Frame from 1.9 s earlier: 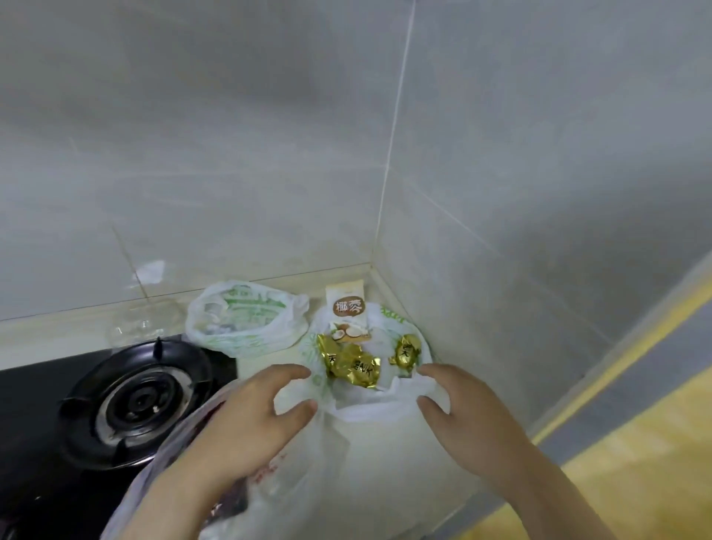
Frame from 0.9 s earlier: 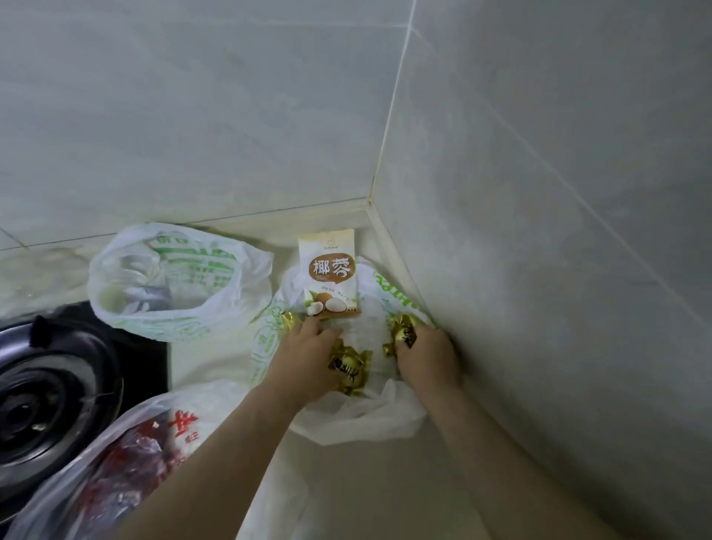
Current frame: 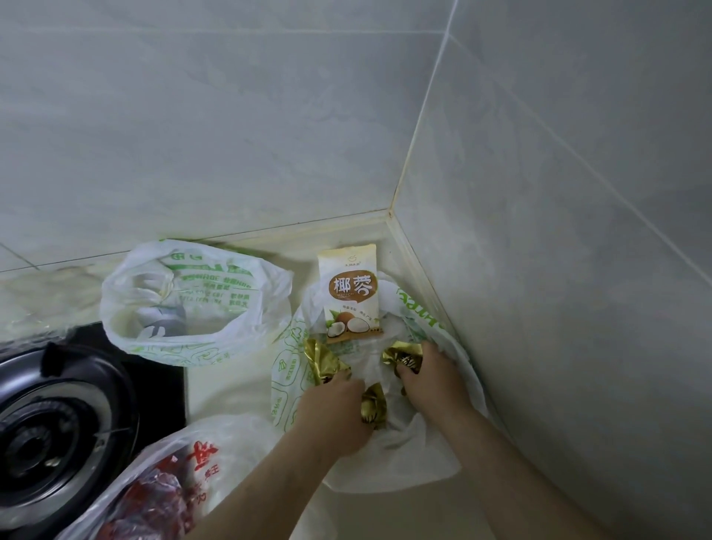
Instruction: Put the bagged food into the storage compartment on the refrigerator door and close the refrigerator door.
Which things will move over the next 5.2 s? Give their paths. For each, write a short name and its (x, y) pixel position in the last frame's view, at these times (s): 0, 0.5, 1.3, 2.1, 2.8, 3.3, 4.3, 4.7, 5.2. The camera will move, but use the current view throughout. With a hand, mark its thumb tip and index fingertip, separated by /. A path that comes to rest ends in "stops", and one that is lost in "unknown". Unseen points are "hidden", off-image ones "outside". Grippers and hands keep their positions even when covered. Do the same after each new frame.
small gold foil packet: (404, 357) (408, 351) outside hidden hidden hidden hidden hidden hidden
gold foil packet with black characters: (372, 405) (331, 374) (487, 508) hidden hidden hidden hidden hidden hidden
left hand: (369, 413)/(361, 398) (346, 378)/(334, 354) (519, 521)/(496, 462) unknown
right hand: (399, 363)/(413, 353) (394, 357)/(406, 347) outside/(666, 533) unknown

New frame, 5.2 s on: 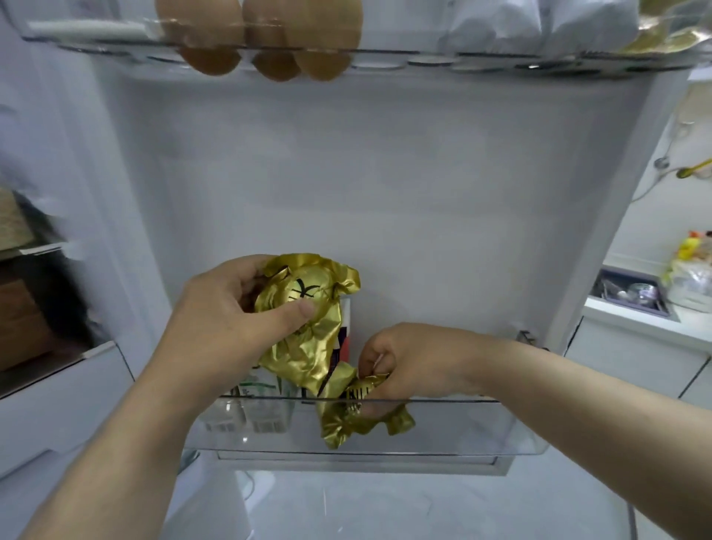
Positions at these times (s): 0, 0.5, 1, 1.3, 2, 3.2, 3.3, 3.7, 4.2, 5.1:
small gold foil packet: (358, 404) (329, 420) (320, 427) stops
gold foil packet with black characters: (306, 315) (304, 315) (306, 320) (351, 323) (401, 367) (396, 384) stops
left hand: (316, 308)/(310, 273) (316, 306)/(307, 272) (328, 319)/(302, 267) (360, 339)/(349, 278) (351, 388)/(360, 383) (363, 415)/(378, 380) (367, 413)/(377, 383) (464, 404)/(465, 367) outside unknown
right hand: (353, 412)/(356, 381) (349, 424)/(345, 409) (355, 388)/(371, 382) (367, 328)/(365, 272) (413, 374)/(412, 348) (410, 360)/(408, 332) (419, 361)/(415, 332) (566, 425)/(548, 382) outside unknown

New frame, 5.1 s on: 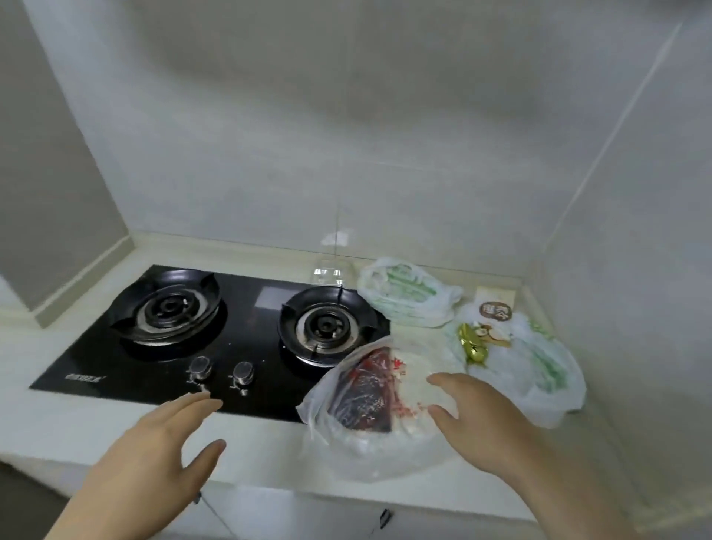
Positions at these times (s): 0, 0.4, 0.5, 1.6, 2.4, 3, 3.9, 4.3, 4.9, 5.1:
crinkled gold foil packet: (473, 343) (473, 343) (473, 343) (482, 335) (287, 338) outside hidden hidden hidden hidden
left hand: (221, 455)/(223, 407) (370, 392)/(378, 361) (402, 379)/(410, 354) (433, 357)/(430, 345) (296, 360)/(283, 339) outside unknown
right hand: (429, 400)/(422, 368) (519, 385)/(520, 365) (528, 380)/(531, 363) (473, 347)/(482, 342) (299, 340)/(290, 319) outside unknown

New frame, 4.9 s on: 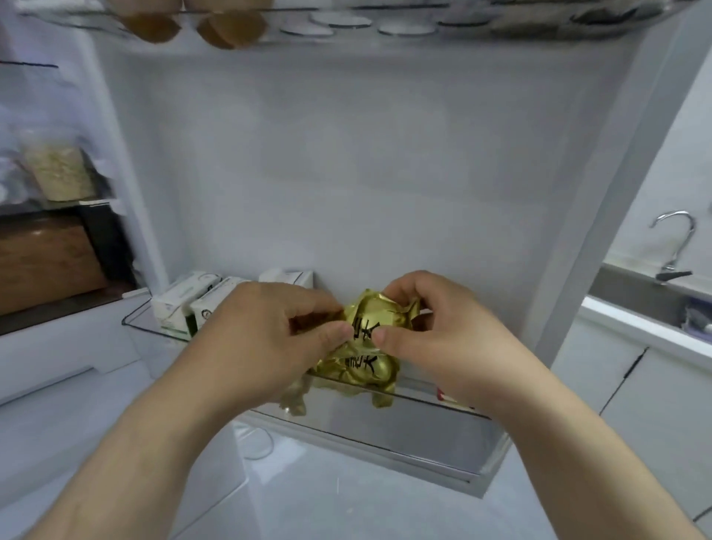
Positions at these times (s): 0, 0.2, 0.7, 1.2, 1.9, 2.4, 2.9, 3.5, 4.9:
crinkled gold foil packet: (368, 322) (367, 342) (339, 373) (340, 397) (340, 387) stops
left hand: (350, 325)/(356, 323) (351, 345)/(358, 344) (309, 354)/(325, 341) (306, 372)/(294, 381) (302, 364)/(322, 352) outside/(656, 467) unknown
right hand: (371, 329)/(380, 303) (371, 344)/(380, 320) (362, 373)/(366, 345) (353, 394)/(369, 373) (390, 338)/(389, 328) outside unknown

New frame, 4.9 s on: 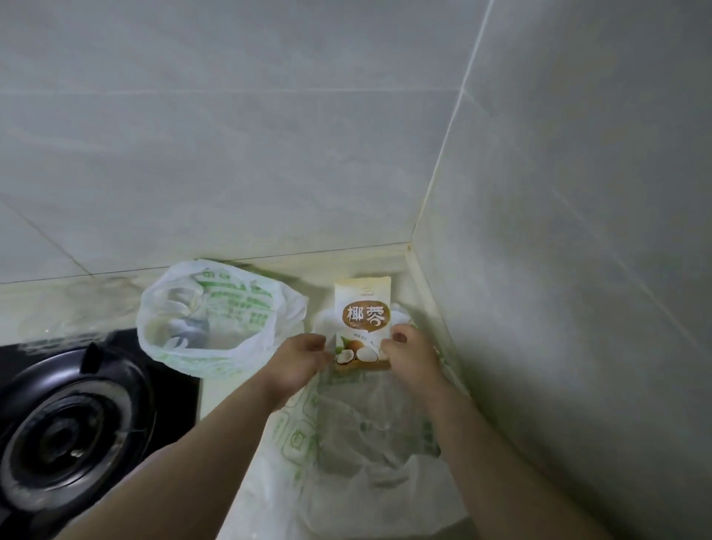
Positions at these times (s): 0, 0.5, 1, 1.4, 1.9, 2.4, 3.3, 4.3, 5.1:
desiccated coconut pouch: (363, 323) (363, 316) (250, 345) outside hidden hidden hidden hidden hidden
left hand: (332, 359)/(324, 343) (348, 344)/(355, 341) (266, 382)/(252, 352) outside unknown
right hand: (387, 348)/(383, 348) (380, 325)/(374, 337) (273, 357)/(276, 336) outside unknown

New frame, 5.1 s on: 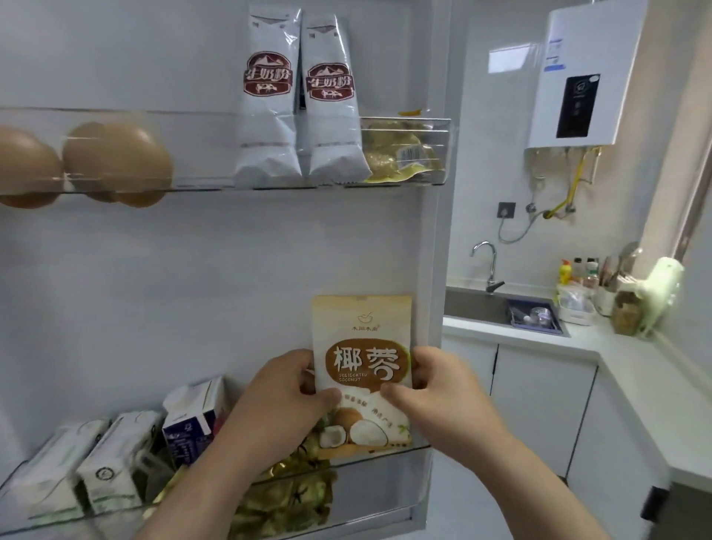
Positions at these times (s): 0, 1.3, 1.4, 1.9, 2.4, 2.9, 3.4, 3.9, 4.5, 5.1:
desiccated coconut pouch: (363, 374) (373, 422) (371, 422) (360, 428) (358, 424) (358, 426) (360, 431) stops
left hand: (340, 386)/(340, 374) (332, 454)/(333, 450) (340, 432)/(348, 425) (321, 419)/(320, 433) (320, 415)/(320, 431) (314, 410)/(310, 427) (308, 419)/(303, 391) (316, 506)/(309, 466) outside outside
right hand: (379, 385)/(385, 377) (392, 407)/(380, 390) (388, 406)/(380, 390) (386, 391)/(402, 399) (387, 390)/(396, 399) (393, 394)/(396, 403) (396, 412)/(387, 398) (407, 449)/(382, 420) (408, 506)/(382, 450) (456, 500)/(425, 436)

